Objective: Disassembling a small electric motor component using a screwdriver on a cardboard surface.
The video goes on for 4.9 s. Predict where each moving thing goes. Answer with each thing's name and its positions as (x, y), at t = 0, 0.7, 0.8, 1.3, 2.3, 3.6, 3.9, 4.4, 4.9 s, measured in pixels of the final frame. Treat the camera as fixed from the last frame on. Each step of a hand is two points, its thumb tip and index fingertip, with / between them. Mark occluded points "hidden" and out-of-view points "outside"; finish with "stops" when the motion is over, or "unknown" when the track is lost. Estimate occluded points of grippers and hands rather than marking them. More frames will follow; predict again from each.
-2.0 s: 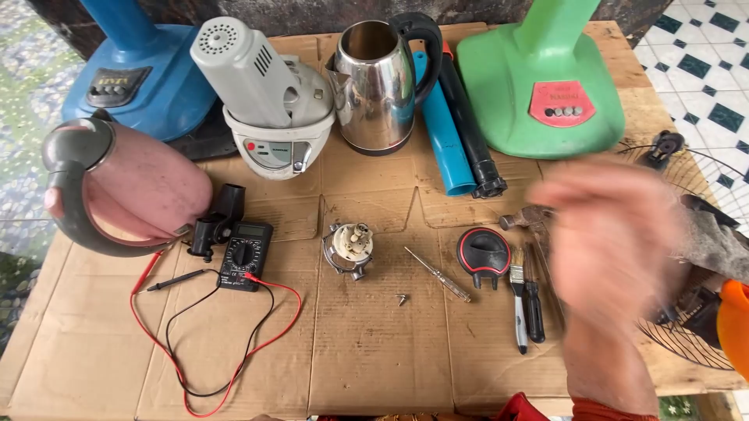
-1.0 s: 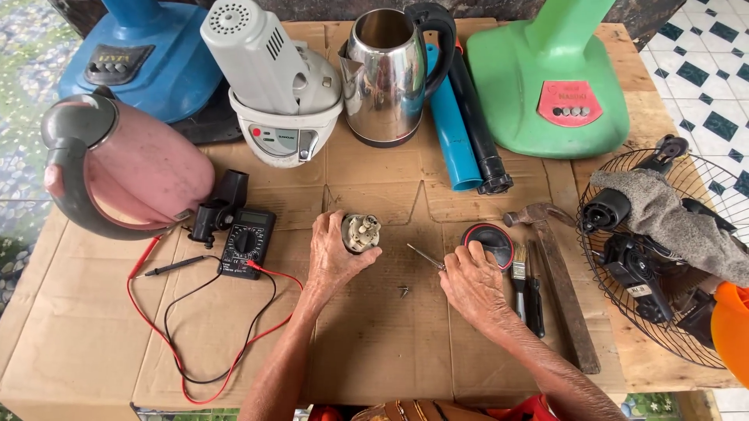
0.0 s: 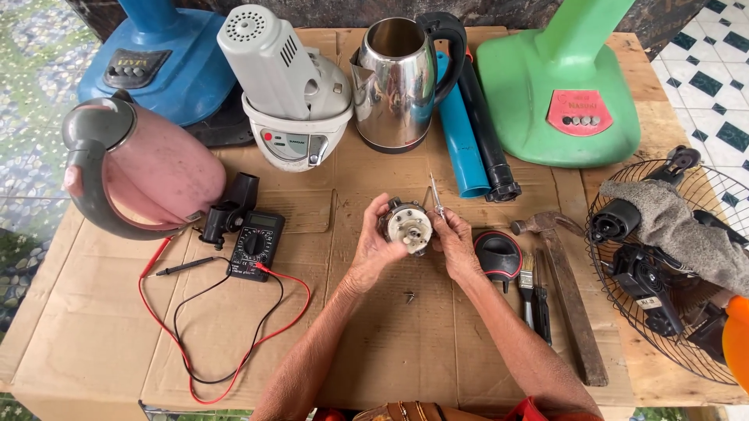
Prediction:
small metal motor with cream plastic gearbox: (407, 227) (402, 240) (398, 236) (385, 226) (372, 241) (377, 243) (375, 242) (375, 237) (373, 235)
clear-handled tester screwdriver: (440, 208) (433, 213) (437, 204) (464, 186) (445, 240) (436, 237) (428, 244) (429, 237) (455, 222)
left hand: (407, 244)/(384, 197) (378, 224)/(405, 204) (370, 220)/(397, 199) (362, 217)/(377, 188) (346, 227)/(379, 204) (356, 228)/(385, 204) stops
right hand: (427, 213)/(425, 214) (423, 221)/(418, 216) (437, 219)/(433, 206) (471, 200)/(474, 183) (444, 243)/(450, 231) (433, 234)/(448, 222) (430, 247)/(438, 240) (433, 240)/(436, 234) (466, 231)/(463, 222)

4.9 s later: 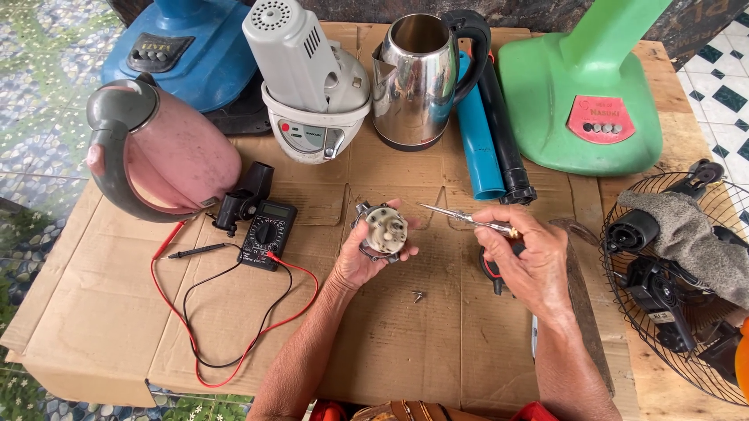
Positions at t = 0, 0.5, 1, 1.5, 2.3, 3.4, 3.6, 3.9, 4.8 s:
small metal motor with cream plastic gearbox: (384, 229) (381, 221) (396, 243) (403, 255) (403, 240) (388, 245) (380, 240) (379, 239) (388, 249)
clear-handled tester screwdriver: (470, 220) (482, 206) (455, 234) (418, 256) (431, 240) (446, 262) (476, 270) (425, 267) (479, 267)
left hand: (361, 223)/(397, 201) (380, 240)/(404, 214) (392, 270)/(426, 239) (400, 282)/(425, 270) (367, 226)/(404, 201) (361, 224)/(402, 209) (348, 219)/(390, 202) (347, 218)/(390, 202) (363, 224)/(403, 212)
right hand: (478, 230)/(476, 221) (513, 232)/(497, 209) (449, 239)/(438, 230) (413, 280)/(405, 248) (395, 258)/(421, 219) (441, 273)/(443, 258) (452, 267)/(452, 262) (419, 269)/(419, 266) (459, 273)/(458, 255)

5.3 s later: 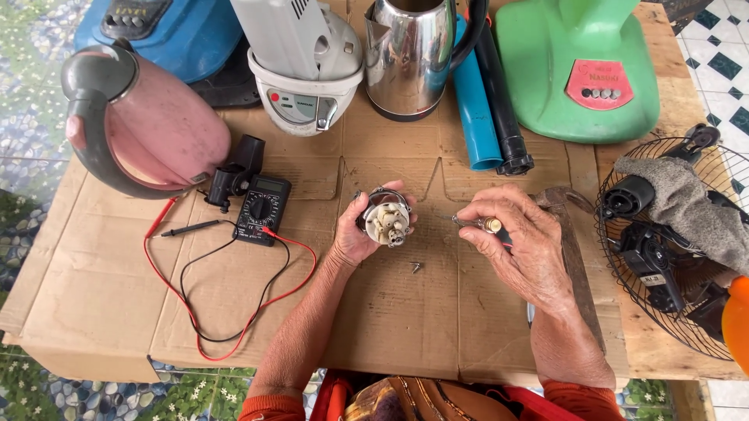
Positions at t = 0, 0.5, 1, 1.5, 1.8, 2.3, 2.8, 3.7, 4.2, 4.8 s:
small metal motor with cream plastic gearbox: (387, 219) (384, 211) (400, 189) (400, 202) (398, 203) (401, 205) stops
clear-handled tester screwdriver: (477, 222) (510, 194) (475, 227) (453, 254) (457, 270) stops
small metal screw: (417, 269) (417, 269) (417, 269) (417, 269) hidden hidden hidden (449, 216) (421, 209) hidden
left hand: (363, 194)/(401, 183) (358, 189)/(398, 178) (383, 185)/(405, 166) (375, 190)/(411, 171) (372, 192)/(409, 171) (377, 194)/(412, 172) (376, 195)/(415, 173) (385, 197)/(417, 174) (388, 197)/(415, 176) (393, 198)/(411, 173)
right hand: (461, 227)/(462, 213) (481, 209)/(482, 202) (459, 233)/(460, 227) (432, 276)/(433, 267) (418, 267)/(418, 260) (419, 266)/(425, 262) (421, 264)/(425, 262) (450, 219)/(449, 210) (431, 216)/(421, 211) (429, 212)/(427, 211)

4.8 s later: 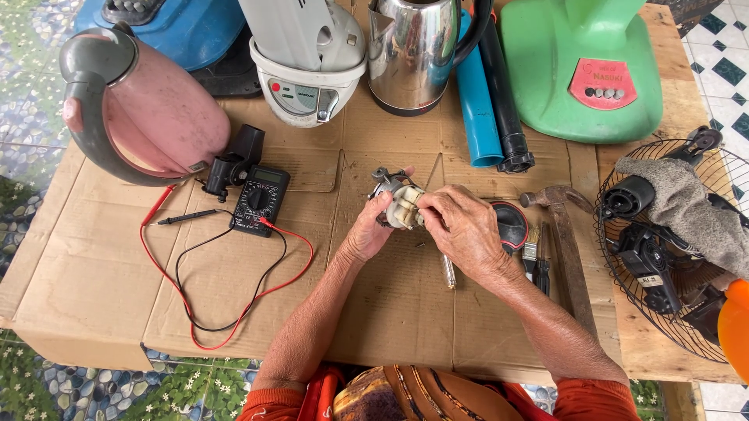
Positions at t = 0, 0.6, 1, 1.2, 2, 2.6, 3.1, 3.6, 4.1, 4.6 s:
left hand: (389, 192)/(408, 168) (395, 190)/(402, 163) (389, 187)/(396, 162) (388, 188)/(394, 163) (387, 187)/(393, 164) (395, 188)/(399, 163) (423, 217)/(394, 159) (423, 216)/(391, 160) (425, 222)/(393, 163) (419, 219)/(383, 160)
right hand: (424, 206)/(422, 206) (421, 202)/(422, 207) (415, 196)/(426, 198) (416, 195)/(424, 199) (419, 194)/(423, 194) (424, 196)/(430, 198) stops

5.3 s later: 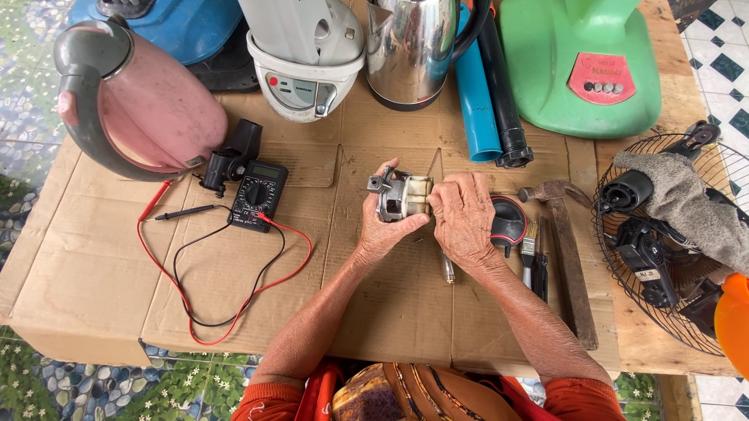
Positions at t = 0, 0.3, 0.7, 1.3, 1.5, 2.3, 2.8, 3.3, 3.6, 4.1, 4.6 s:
small metal motor with cream plastic gearbox: (401, 195) (397, 193) (401, 194) (399, 194) (399, 196) (386, 186) (398, 200) stops
small metal screw: (418, 239) (418, 239) (418, 239) (418, 239) (418, 239) (424, 215) (428, 201) (432, 201) (431, 200) (429, 195) (431, 192)
left hand: (425, 218)/(392, 161) (423, 212)/(393, 162) (426, 217)/(397, 165) (426, 215)/(391, 163) (424, 215)/(387, 159) (381, 198)/(395, 157) (392, 219)/(413, 171) (405, 220)/(414, 170) (412, 225)/(411, 166) (413, 222)/(413, 169) (409, 211)/(416, 174)
right hand: (430, 193)/(438, 199) (431, 199)/(434, 194) (431, 195)/(438, 196) (431, 197)/(433, 193) (432, 197)/(436, 195) (421, 241)/(425, 238) (431, 204)/(434, 201) (435, 200)/(437, 199) (432, 199)/(436, 197) (432, 190)/(441, 200) (436, 191)/(436, 188)

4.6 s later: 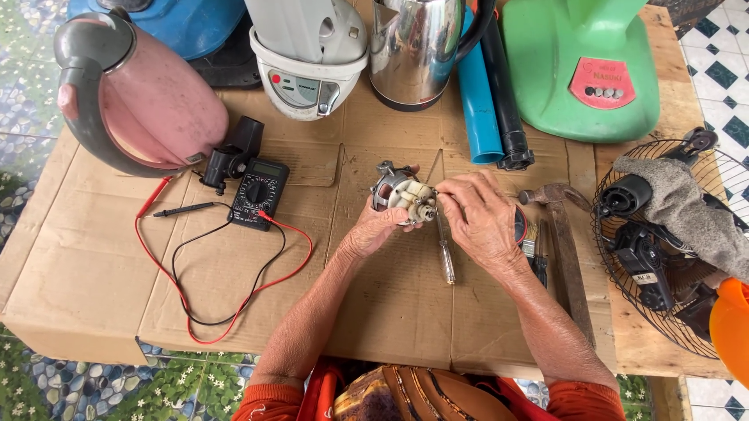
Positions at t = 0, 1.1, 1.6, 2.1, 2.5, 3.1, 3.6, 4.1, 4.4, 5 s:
left hand: (413, 210)/(419, 173) (425, 219)/(406, 161) (424, 213)/(398, 157) (429, 217)/(403, 161) (426, 212)/(389, 155) (430, 213)/(395, 157) (426, 211)/(392, 159) (428, 211)/(396, 161) (429, 211)/(396, 160) (400, 184)/(401, 164)
right hand: (440, 190)/(441, 187) (445, 182)/(450, 189) (432, 197)/(436, 195) (434, 198)/(440, 201) (439, 195)/(439, 195) (437, 199)/(440, 193) (435, 192)/(437, 192) (437, 193)/(439, 192) (435, 195)/(440, 190) (455, 273)/(440, 266)

